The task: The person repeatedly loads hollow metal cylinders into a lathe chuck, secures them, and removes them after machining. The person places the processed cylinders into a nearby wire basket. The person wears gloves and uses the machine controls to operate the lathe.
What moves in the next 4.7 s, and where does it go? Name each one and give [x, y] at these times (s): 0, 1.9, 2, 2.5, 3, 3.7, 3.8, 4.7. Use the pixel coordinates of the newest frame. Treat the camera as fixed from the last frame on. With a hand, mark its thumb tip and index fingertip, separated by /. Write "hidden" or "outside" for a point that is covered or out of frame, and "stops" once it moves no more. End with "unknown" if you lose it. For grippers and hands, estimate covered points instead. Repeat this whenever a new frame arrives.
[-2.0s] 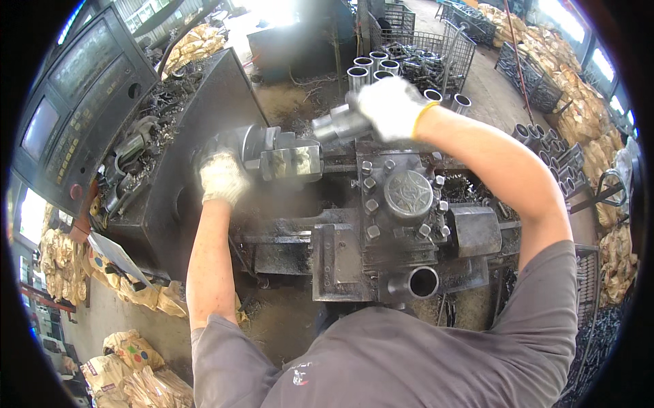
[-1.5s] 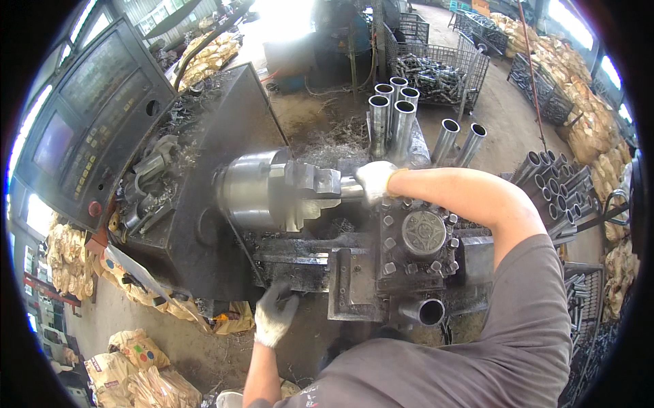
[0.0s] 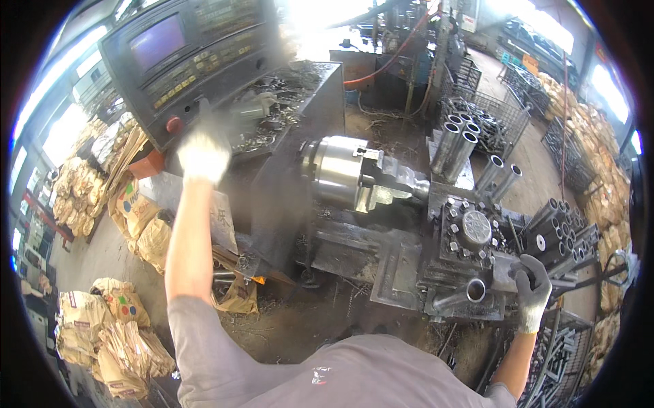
left hand: [219, 125]/[203, 99] outside outside outside outside outside outside unknown
right hand: [519, 272]/[522, 258] outside outside unknown

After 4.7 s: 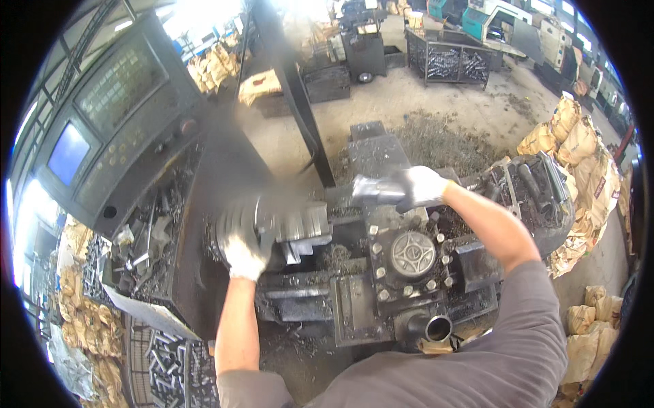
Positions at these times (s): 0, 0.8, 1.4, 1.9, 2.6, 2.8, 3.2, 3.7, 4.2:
hollow steel tube: [431, 328] [431, 328] [431, 328] [431, 328] [410, 338] [328, 359] [308, 322] [337, 202] [341, 216]
hollow steel tube: [380, 190] [335, 356] [348, 326] [423, 360] hidden hidden hidden hidden hidden
metal sleeve half: [392, 188] [357, 333] [359, 317] [355, 314] [355, 314] [355, 314] [335, 301] [353, 195] hidden
metal sleeve half: [392, 197] [342, 340] [350, 328] [319, 335] [339, 366] [318, 355] [303, 323] [355, 206] hidden
left hand: [273, 221]/[256, 200] [317, 330]/[325, 328] [354, 334]/[356, 312] [306, 316]/[324, 312] [329, 346]/[350, 344] [311, 325]/[334, 326] [276, 302]/[301, 291] [268, 220]/[261, 192] [267, 335]/[275, 331]
right hand: [400, 208]/[395, 184] [333, 353]/[361, 318] [353, 343]/[375, 313] [440, 380]/[443, 367] [400, 340]/[406, 314] [352, 357]/[346, 332] [336, 327]/[343, 309] [374, 201]/[360, 178] [360, 233]/[349, 206]

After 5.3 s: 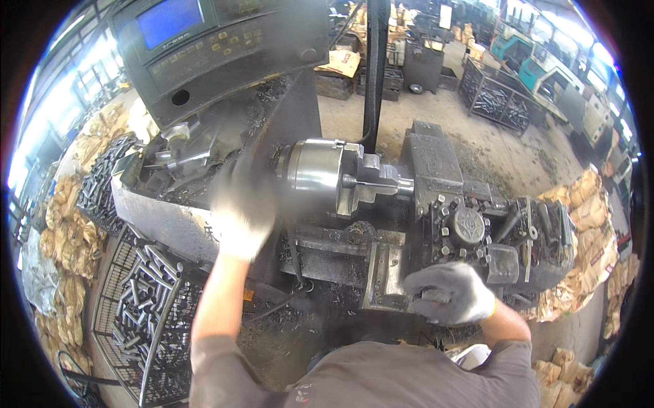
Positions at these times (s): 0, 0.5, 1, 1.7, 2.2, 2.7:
left hand: [255, 181]/[240, 153] [304, 168]/[290, 144] outside outside outside [155, 373]/[153, 371]
right hand: [418, 302]/[412, 279] [402, 329]/[388, 309] outside outside [174, 396]/[173, 393] [151, 300]/[150, 286]

